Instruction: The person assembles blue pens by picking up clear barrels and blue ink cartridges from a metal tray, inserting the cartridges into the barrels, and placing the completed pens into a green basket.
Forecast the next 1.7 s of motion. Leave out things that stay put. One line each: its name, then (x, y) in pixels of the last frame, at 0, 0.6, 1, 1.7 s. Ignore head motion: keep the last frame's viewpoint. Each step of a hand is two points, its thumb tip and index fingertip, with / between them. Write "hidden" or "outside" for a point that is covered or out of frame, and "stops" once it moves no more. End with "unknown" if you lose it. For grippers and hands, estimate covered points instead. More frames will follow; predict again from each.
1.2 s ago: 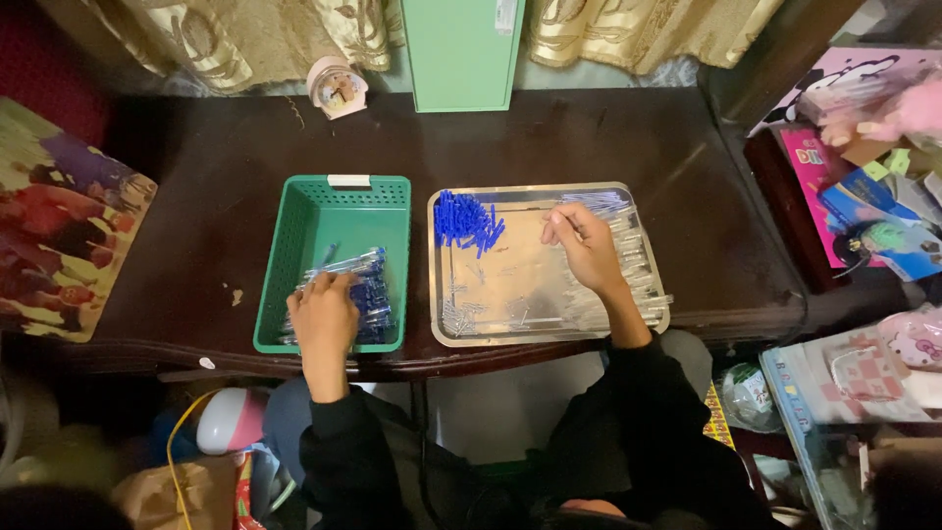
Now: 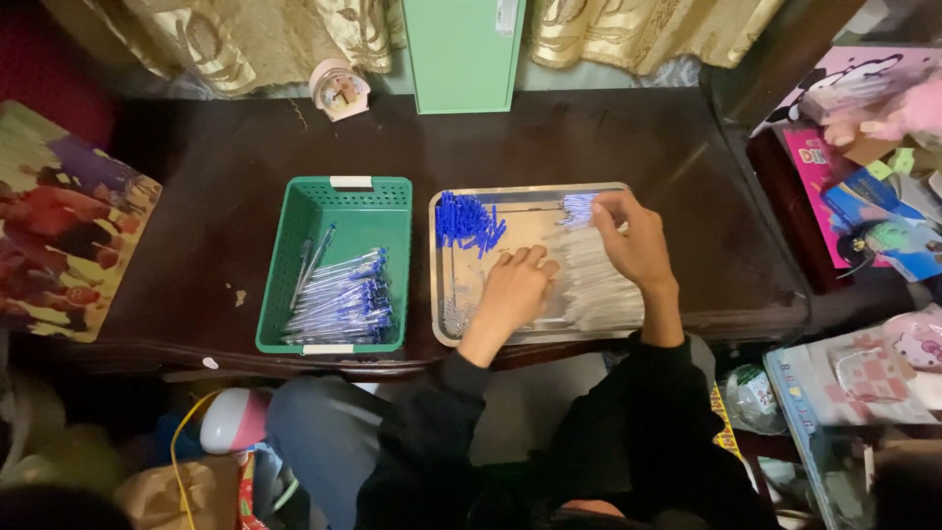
left hand: (547, 283)/(553, 273) (600, 283)/(602, 269) (591, 285)/(599, 273) (583, 277)/(597, 264)

